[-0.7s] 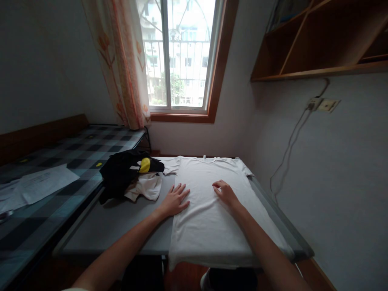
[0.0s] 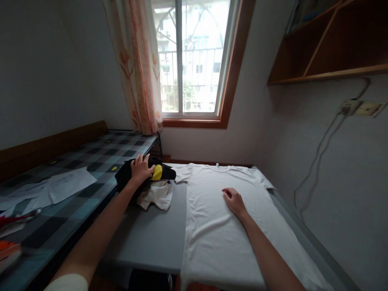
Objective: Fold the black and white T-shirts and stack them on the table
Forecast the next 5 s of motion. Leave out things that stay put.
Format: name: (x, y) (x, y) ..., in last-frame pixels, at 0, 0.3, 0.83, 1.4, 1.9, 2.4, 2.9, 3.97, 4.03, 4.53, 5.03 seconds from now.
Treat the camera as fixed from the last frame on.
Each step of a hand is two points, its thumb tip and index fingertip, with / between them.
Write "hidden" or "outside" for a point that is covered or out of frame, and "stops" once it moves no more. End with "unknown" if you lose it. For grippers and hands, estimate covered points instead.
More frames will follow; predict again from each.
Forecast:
black T-shirt with LIFE print: (148, 172) (148, 172) (191, 161) (206, 189) (205, 189) (194, 187) (190, 185) (182, 188) (183, 187) (187, 198) (180, 197)
left hand: (154, 165)/(152, 158) (148, 155)/(146, 155) (199, 148)/(201, 140) (197, 190)/(198, 183) (203, 185)/(204, 184) (188, 173)/(192, 165) (168, 156)/(170, 155) (153, 167)/(157, 160) (161, 169)/(167, 164) (166, 170)/(169, 167) (151, 169)/(155, 168)
right hand: (225, 193)/(222, 192) (225, 193)/(222, 193) (234, 185)/(229, 185) (233, 187)/(234, 184) (232, 186)/(232, 183) (206, 186)/(200, 182) (210, 189)/(211, 180) (217, 167)/(218, 167) (218, 165)/(220, 164) (241, 211)/(249, 219) (210, 178)/(210, 173)

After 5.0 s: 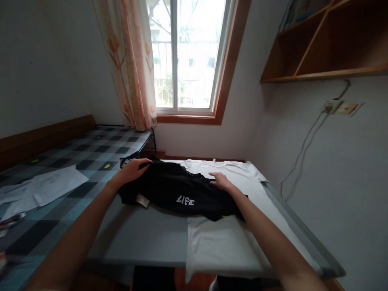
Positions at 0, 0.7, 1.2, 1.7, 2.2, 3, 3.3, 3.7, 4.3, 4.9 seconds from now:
black T-shirt with LIFE print: (182, 192) (188, 190) (198, 188) (196, 155) (233, 154) (229, 221) (227, 216) (226, 211) (226, 213) (226, 216)
left hand: (151, 166)/(155, 164) (152, 159)/(153, 159) (155, 190)/(155, 183) (166, 134)/(169, 129) (189, 123)/(190, 113) (189, 182)/(188, 176) (200, 170)/(197, 172) (211, 171)/(205, 178) (214, 176)/(209, 178) (207, 174)/(208, 175)
right hand: (209, 173)/(209, 168) (220, 192)/(217, 194) (226, 182)/(221, 179) (232, 152)/(233, 147) (290, 136)/(296, 128) (254, 184)/(255, 181) (240, 174)/(242, 173) (238, 177)/(243, 180) (250, 176)/(247, 174) (245, 184)/(250, 183)

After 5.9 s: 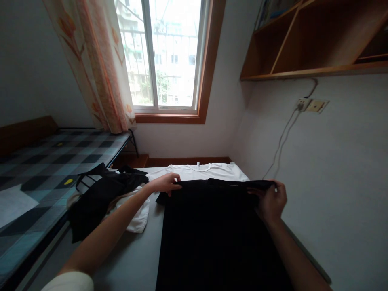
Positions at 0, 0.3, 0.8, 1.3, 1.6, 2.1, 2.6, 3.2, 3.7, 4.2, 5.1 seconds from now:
black T-shirt with LIFE print: (213, 236) (223, 222) (205, 217) (202, 214) (200, 215) (201, 214) (206, 217) (207, 214) (209, 216) (208, 216) (205, 215)
left hand: (183, 189)/(179, 186) (175, 153)/(172, 156) (168, 158)/(167, 159) (172, 159)/(171, 159) (170, 169)/(169, 163) (180, 175)/(180, 170) stops
right hand: (270, 182)/(267, 181) (309, 142)/(306, 144) (212, 156)/(212, 155) (214, 158)/(216, 154) (208, 166)/(212, 159) (216, 166)/(215, 160) (243, 165)/(242, 166) (234, 164)/(234, 164) (240, 171)/(242, 168) unknown

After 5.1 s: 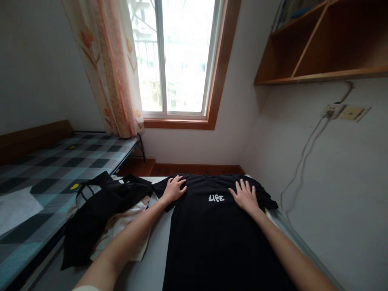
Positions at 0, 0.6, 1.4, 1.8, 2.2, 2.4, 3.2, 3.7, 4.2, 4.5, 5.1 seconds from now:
black T-shirt with LIFE print: (215, 230) (215, 230) (215, 230) (215, 235) (217, 236) (217, 238) (225, 238) (231, 261) (233, 266) stops
left hand: (186, 186)/(186, 180) (197, 208)/(194, 194) (185, 232)/(187, 219) (176, 243)/(177, 230) (178, 265)/(174, 238) outside/(177, 251) outside outside outside outside/(200, 258) (191, 290)/(198, 259)
right hand: (230, 189)/(237, 183) (219, 197)/(222, 187) (248, 233)/(247, 220) (291, 270)/(300, 281) outside outside outside outside outside (280, 271)/(273, 251) (273, 220)/(269, 218)

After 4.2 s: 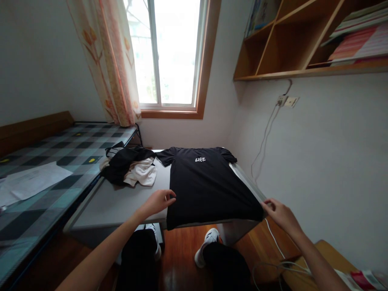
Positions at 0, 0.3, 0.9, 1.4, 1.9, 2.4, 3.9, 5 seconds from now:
black T-shirt with LIFE print: (205, 184) (204, 185) (204, 185) (202, 181) (197, 176) stops
black Nike T-shirt: (122, 163) (122, 163) (122, 163) (122, 163) (122, 163) (122, 163) (182, 173) (188, 163)
left hand: (176, 201)/(177, 199) (184, 190)/(187, 180) (182, 192)/(186, 181) (182, 192)/(185, 181) (182, 192)/(185, 180) (181, 192)/(185, 181) (169, 167)/(171, 161) (156, 147)/(156, 148)
right hand: (259, 203)/(262, 206) (228, 183)/(228, 178) (232, 166)/(231, 167) (232, 162)/(232, 162) (222, 163)/(225, 161) (219, 166)/(222, 163) (203, 157)/(195, 161) (222, 156)/(219, 147)

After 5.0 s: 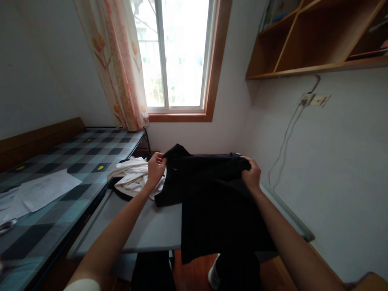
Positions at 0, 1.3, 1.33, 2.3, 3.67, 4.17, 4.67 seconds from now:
black Nike T-shirt: (200, 173) (196, 193) (196, 194) (200, 202) (181, 179) (201, 137) (233, 160)
left hand: (167, 159)/(167, 160) (160, 167)/(162, 165) (158, 168)/(161, 165) (196, 187)/(196, 183) (152, 151)/(153, 149) (151, 110)/(153, 106) (163, 86)/(161, 77)
right hand: (242, 168)/(238, 157) (235, 186)/(234, 183) (235, 186)/(234, 182) (239, 204)/(236, 199) (212, 184)/(210, 178) (247, 117)/(248, 115) unknown

